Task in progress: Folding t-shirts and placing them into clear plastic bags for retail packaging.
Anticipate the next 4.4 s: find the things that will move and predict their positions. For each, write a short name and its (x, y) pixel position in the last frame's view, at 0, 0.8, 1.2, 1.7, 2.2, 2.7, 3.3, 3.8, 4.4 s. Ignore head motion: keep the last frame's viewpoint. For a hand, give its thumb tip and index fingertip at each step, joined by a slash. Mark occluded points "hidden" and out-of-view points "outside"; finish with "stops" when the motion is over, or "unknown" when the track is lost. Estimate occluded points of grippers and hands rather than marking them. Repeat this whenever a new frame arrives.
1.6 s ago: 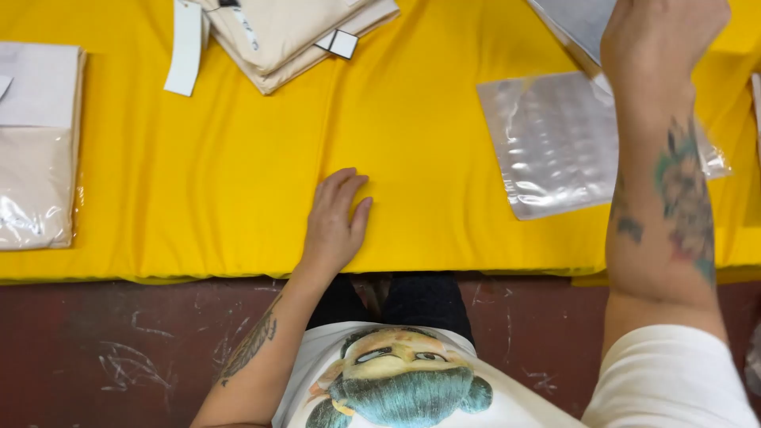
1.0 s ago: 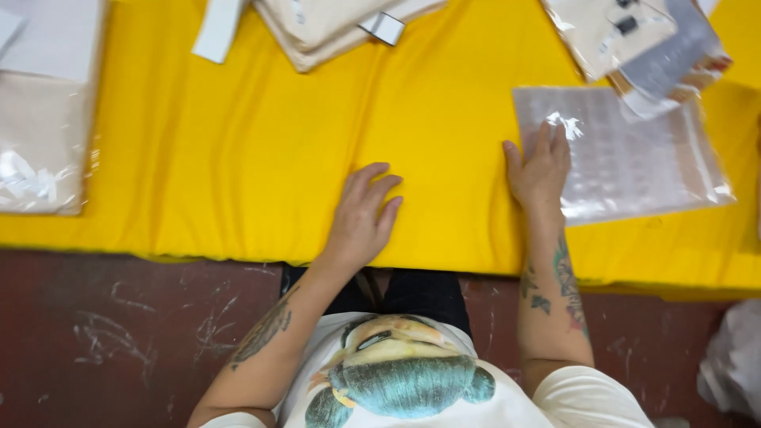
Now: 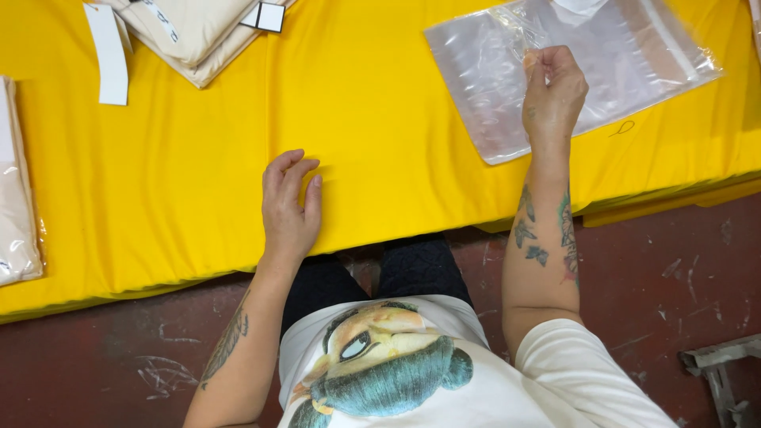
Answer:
clear plastic bag: (559, 77) (404, 151) (372, 160) (344, 166) (322, 174) (319, 173) (309, 180) (308, 181) (363, 187)
left hand: (314, 177)/(315, 164) (312, 136)/(315, 133) (260, 154)/(262, 153) (246, 181)/(246, 175) (210, 188)/(216, 186) (193, 189)/(194, 181) (176, 193)/(174, 182) (182, 191)/(180, 183) (266, 208)/(256, 202)
right hand: (535, 58)/(532, 63) (472, 126)/(507, 93) (478, 128)/(509, 108) (432, 139)/(474, 96) (429, 129)/(442, 127) (436, 125)/(448, 94) (424, 131)/(433, 91) (426, 128)/(411, 110) (416, 134)/(422, 141)

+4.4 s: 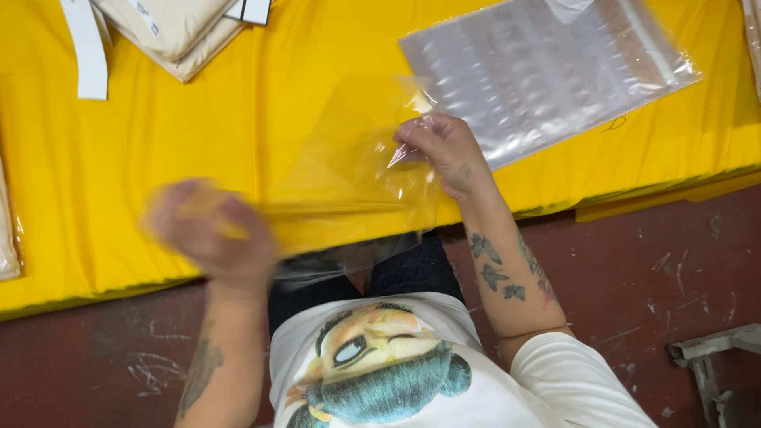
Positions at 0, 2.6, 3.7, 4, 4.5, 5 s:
clear plastic bag: (345, 184) (549, 106) (521, 127) (533, 109) (513, 84) (518, 81)
folded cream t-shirt with paper insert and tags: (178, 21) hidden (305, 164) stops
right hand: (401, 129)/(407, 137) (440, 112)/(435, 133) (440, 108)/(450, 109) (436, 116)/(453, 140) (419, 95)/(407, 84) (437, 88)/(429, 108)

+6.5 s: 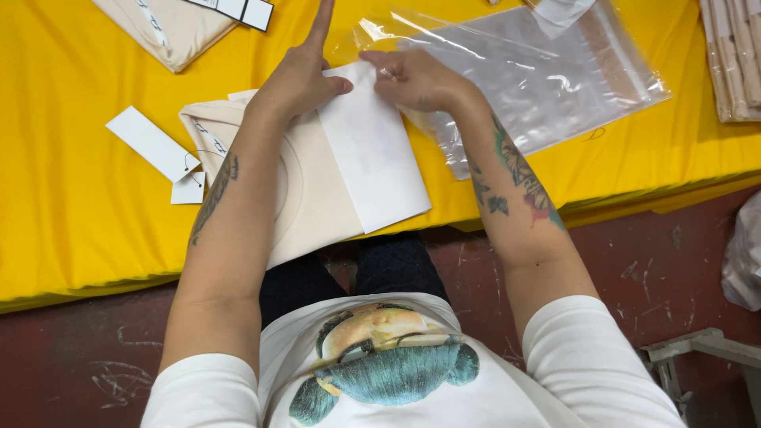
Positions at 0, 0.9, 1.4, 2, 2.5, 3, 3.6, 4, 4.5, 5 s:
clear plastic bag: (487, 77) (443, 81) (430, 80) (401, 89) (344, 105) (300, 119) (290, 119) (284, 113) (302, 98) (290, 99)
folded cream t-shirt with paper insert and tags: (315, 160) (313, 137) (311, 136) (317, 138) (292, 149) (264, 154) (261, 154) stops
left hand: (349, 87)/outside (323, 54)/(334, 38) (315, 49)/(323, 33) (265, 72)/(274, 84) (187, 112)/(198, 122) (140, 176)/(134, 163) (200, 250)/(207, 234) (153, 191)/(138, 189) (178, 190)/(187, 176) (238, 168)/(251, 156)
right hand: (380, 82)/(373, 82) (425, 137)/(429, 128) (419, 147)/(424, 150) (383, 179)/(380, 175) (328, 210)/(330, 212) (295, 235)/(303, 201) (284, 284)/(259, 217) (217, 206)/(222, 215) (274, 181)/(276, 158) (282, 125)/(284, 129)

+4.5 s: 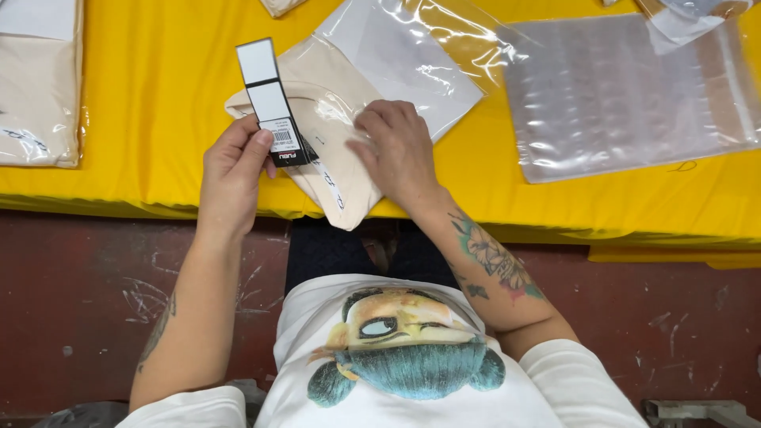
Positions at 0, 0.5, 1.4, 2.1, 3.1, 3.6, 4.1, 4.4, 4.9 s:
clear plastic bag: (404, 65) (399, 63) (415, 60) (406, 64) (424, 102) (405, 57) (424, 81) (424, 74) (412, 86)
folded cream t-shirt with paper insert and tags: (354, 107) (354, 109) (363, 99) (374, 100) (428, 82) (410, 41) (429, 63) (432, 63) (427, 71)
left hand: (265, 132)/(276, 120) (323, 124)/(335, 114) (311, 85)/(310, 71) (340, 167)/(342, 147) (344, 62)/(378, 63) (451, 124)/(474, 74) (457, 152)/(476, 118) (430, 155)/(427, 112) (341, 120)/(319, 89)
right hand: (352, 144)/(359, 121) (382, 88)/(381, 92) (356, 122)/(364, 124) (368, 124)/(372, 125) (347, 223)/(340, 229) (352, 261)/(370, 245) (439, 193)/(438, 190) (435, 187)/(467, 162) (397, 101)/(405, 63)

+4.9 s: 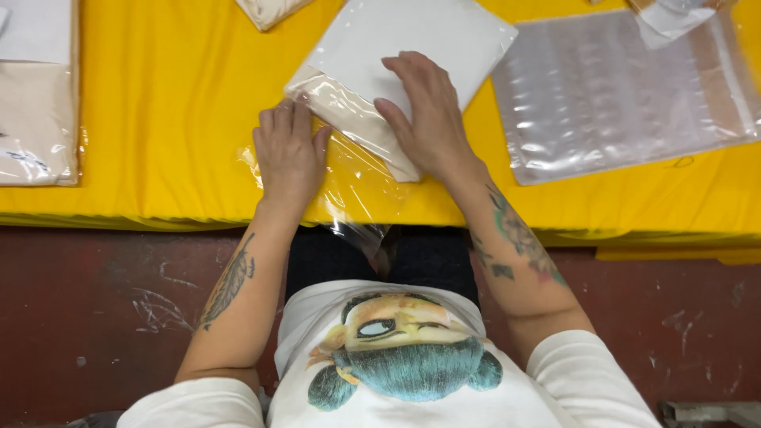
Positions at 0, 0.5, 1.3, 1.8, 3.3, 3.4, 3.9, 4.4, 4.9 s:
folded cream t-shirt with paper insert and tags: (404, 74) (398, 76) (401, 70) (396, 84) (407, 56) (409, 57) (407, 59) stops
left hand: (326, 125)/(303, 95) (296, 127)/(291, 104) (263, 130)/(276, 115) (286, 113)/(311, 93) (348, 168)/(347, 159) (350, 168)/(351, 162) (355, 166)/(353, 163) (355, 175)/(355, 172) (236, 294)/(245, 298)
right hand: (378, 104)/(384, 66) (323, 120)/(308, 96) (364, 185)/(364, 155) (399, 150)/(402, 132) (377, 99)/(380, 49) (376, 98)/(381, 48) (374, 95)/(380, 44) (373, 93)/(380, 43) (428, 69)/(414, 43)

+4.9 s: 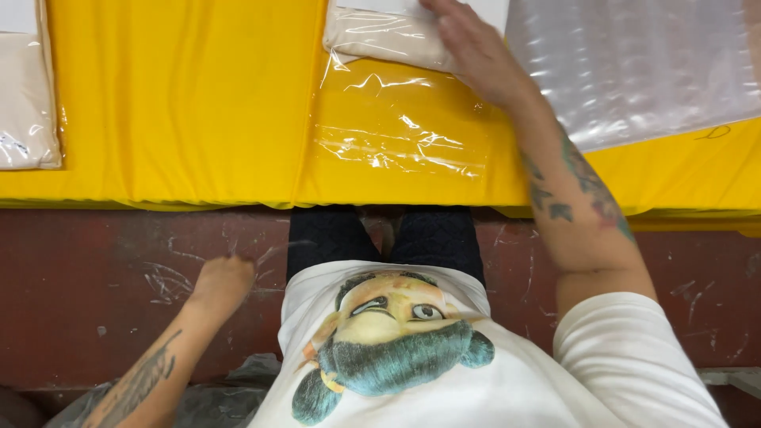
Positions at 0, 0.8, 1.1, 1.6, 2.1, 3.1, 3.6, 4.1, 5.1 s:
clear plastic bag: (407, 57) (420, 27) (444, 65) (442, 71) (434, 73) (430, 56) (424, 49) (425, 43) outside
folded cream t-shirt with paper insert and tags: (410, 24) (423, 2) (446, 39) (445, 47) (435, 51) (430, 56) (424, 49) (425, 43) outside
left hand: (242, 277)/(251, 281) (352, 135)/(357, 105) (340, 185)/(340, 180) outside (466, 75)/(485, 58) (346, 113)/(354, 123) (347, 74)/(340, 91) (460, 138)/(466, 90) (345, 73)/(344, 63)
right hand: (438, 35)/(422, 3) (482, 116)/(466, 94) (498, 190)/(491, 162) (482, 185)/(479, 155) (488, 178)/(475, 154) (520, 94)/(500, 116) (503, 59)/(516, 77) (505, 54)/(520, 66) unknown

